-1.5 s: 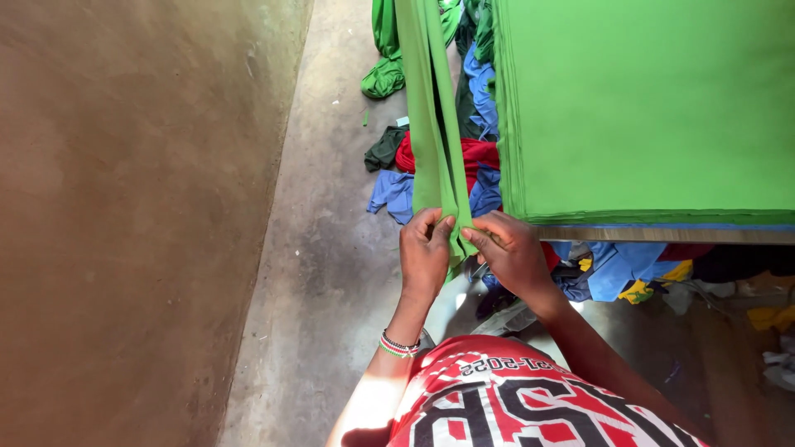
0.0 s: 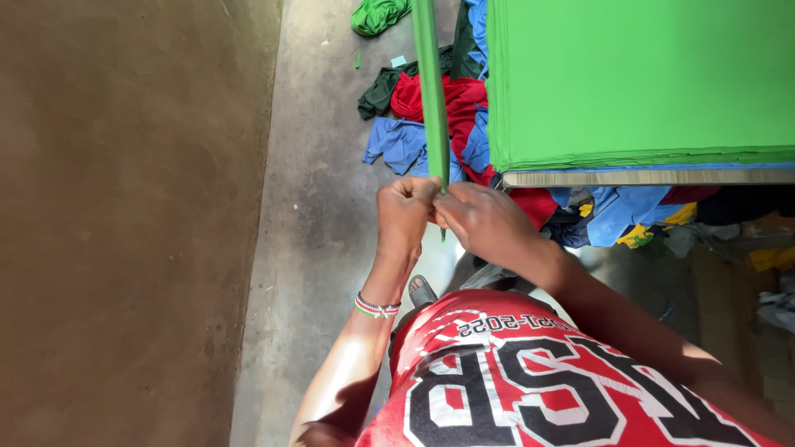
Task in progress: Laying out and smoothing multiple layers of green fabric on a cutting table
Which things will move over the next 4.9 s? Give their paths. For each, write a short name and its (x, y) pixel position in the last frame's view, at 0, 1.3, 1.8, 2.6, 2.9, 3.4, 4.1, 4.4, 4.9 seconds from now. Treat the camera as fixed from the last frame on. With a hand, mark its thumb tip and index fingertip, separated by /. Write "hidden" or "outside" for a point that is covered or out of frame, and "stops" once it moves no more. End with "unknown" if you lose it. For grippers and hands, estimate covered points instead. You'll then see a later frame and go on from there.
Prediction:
green fabric sheet: (431, 99) (180, 78) (477, 4) outside outside (712, 3) (706, 11) (641, 22) outside
right hand: (443, 206)/(450, 215) (449, 216)/(447, 219) (704, 144)/(709, 147) outside outside outside outside outside outside

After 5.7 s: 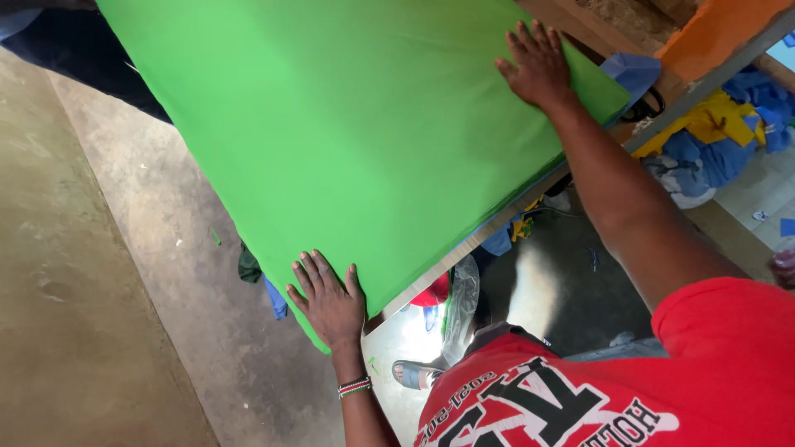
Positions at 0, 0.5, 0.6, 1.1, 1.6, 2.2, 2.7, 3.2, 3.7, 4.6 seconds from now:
green fabric sheet: (348, 130) (318, 116) (316, 121) (360, 179) (355, 185) (354, 179) (354, 186) (357, 166) (321, 119) (313, 127)
left hand: (350, 269)/(311, 254) (349, 270)/(309, 254) (348, 271)/(309, 255) (318, 298)/(275, 305) (308, 321)/(291, 307) (309, 321)/(291, 307) (307, 322)/(289, 307) (317, 309)/(298, 307) (315, 325)/(300, 313) (312, 330)/(296, 317)
right hand: (498, 61)/(509, 28) (530, 102)/(550, 69) (500, 128)/(511, 94) (480, 145)/(483, 120) (479, 144)/(483, 119) (482, 143)/(485, 120) (481, 143)/(484, 122) (492, 143)/(492, 124) stops

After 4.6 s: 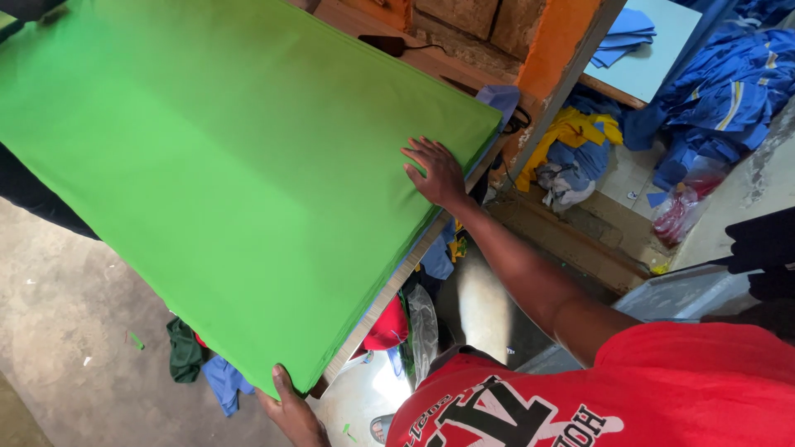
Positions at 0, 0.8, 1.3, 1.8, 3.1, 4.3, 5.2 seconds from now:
green fabric sheet: (242, 161) (250, 161) (305, 178) (308, 166) (268, 185) stops
left hand: (274, 370)/(255, 366) (271, 372)/(251, 368) (278, 361)/(257, 365) (278, 370)/(260, 363) (323, 437)/(327, 430) (292, 446)/(313, 440) outside/(244, 446)
right hand: (406, 166)/(402, 149) (404, 166)/(400, 150) (409, 168)/(405, 152) (411, 168)/(406, 152) outside outside (313, 428)/(309, 425)

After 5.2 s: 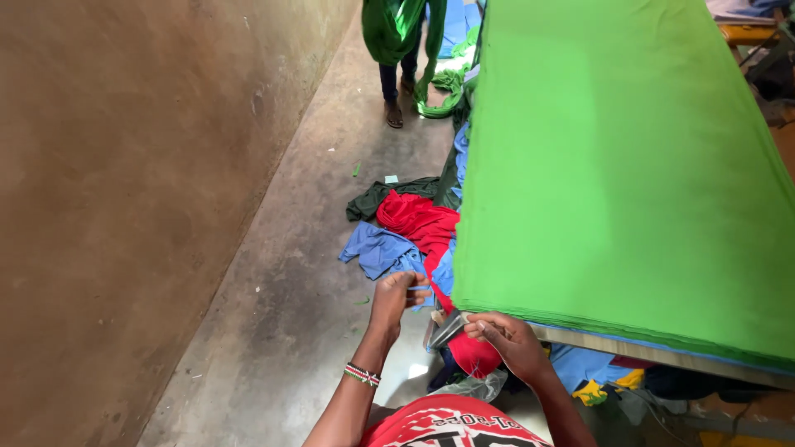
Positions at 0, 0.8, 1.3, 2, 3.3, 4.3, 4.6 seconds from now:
green fabric sheet: (395, 31) (377, 202) (237, 293) (321, 256) (380, 215) (380, 190) (385, 190)
left hand: (411, 274)/(420, 279) (366, 284)/(359, 269) (57, 363)/(42, 345) (118, 309)/(135, 288) (337, 282)/(342, 281) (387, 277)/(384, 271) (388, 282)/(386, 288)
right hand: (478, 324)/(466, 320) (391, 265)/(384, 265) (370, 401)/(370, 394) (446, 429)/(437, 415) (406, 321)/(422, 328) (394, 297)/(399, 286) (392, 294)/(399, 289)

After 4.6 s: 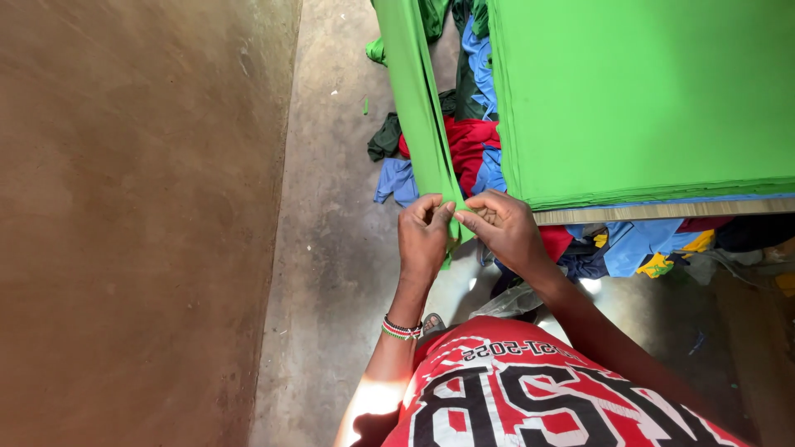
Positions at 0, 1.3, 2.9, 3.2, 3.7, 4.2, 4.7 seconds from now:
green fabric sheet: (419, 112) (430, 153) (232, 112) (400, 94) (618, 21) (681, 19) (681, 27)
left hand: (450, 203)/(450, 210) (435, 238)/(445, 231) outside (211, 235)/(208, 236) (421, 183)/(422, 188) (509, 173)/(511, 177) (510, 182)/(506, 185)
right hand: (459, 213)/(464, 207) (453, 246)/(450, 250) (510, 236)/(510, 233) (643, 169)/(645, 178) outside outside outside

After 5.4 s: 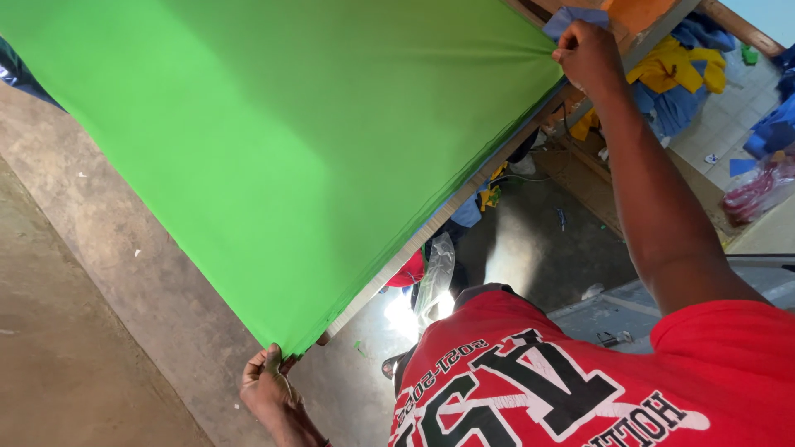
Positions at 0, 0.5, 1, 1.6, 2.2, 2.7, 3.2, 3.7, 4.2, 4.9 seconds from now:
green fabric sheet: (286, 130) (293, 139) (303, 138) (326, 130) (334, 136) (369, 180) (372, 172) (349, 145) (277, 119) (311, 128)
left hand: (275, 347)/(271, 353) (276, 347)/(273, 351) (278, 341)/(278, 348) (296, 281)/(242, 277) (286, 290)/(237, 306) (274, 308)/(264, 297) (275, 305)/(266, 295) (275, 303)/(268, 293) (280, 296)/(270, 301) (283, 295)/(274, 296)
right hand: (555, 50)/(565, 50) (557, 52)/(568, 51) (462, 88)/(476, 29) (460, 98)/(459, 61) (462, 99)/(462, 62) (463, 96)/(464, 65) (461, 96)/(461, 68) (490, 85)/(481, 76) (482, 129)/(519, 111) (456, 190)/(466, 175)

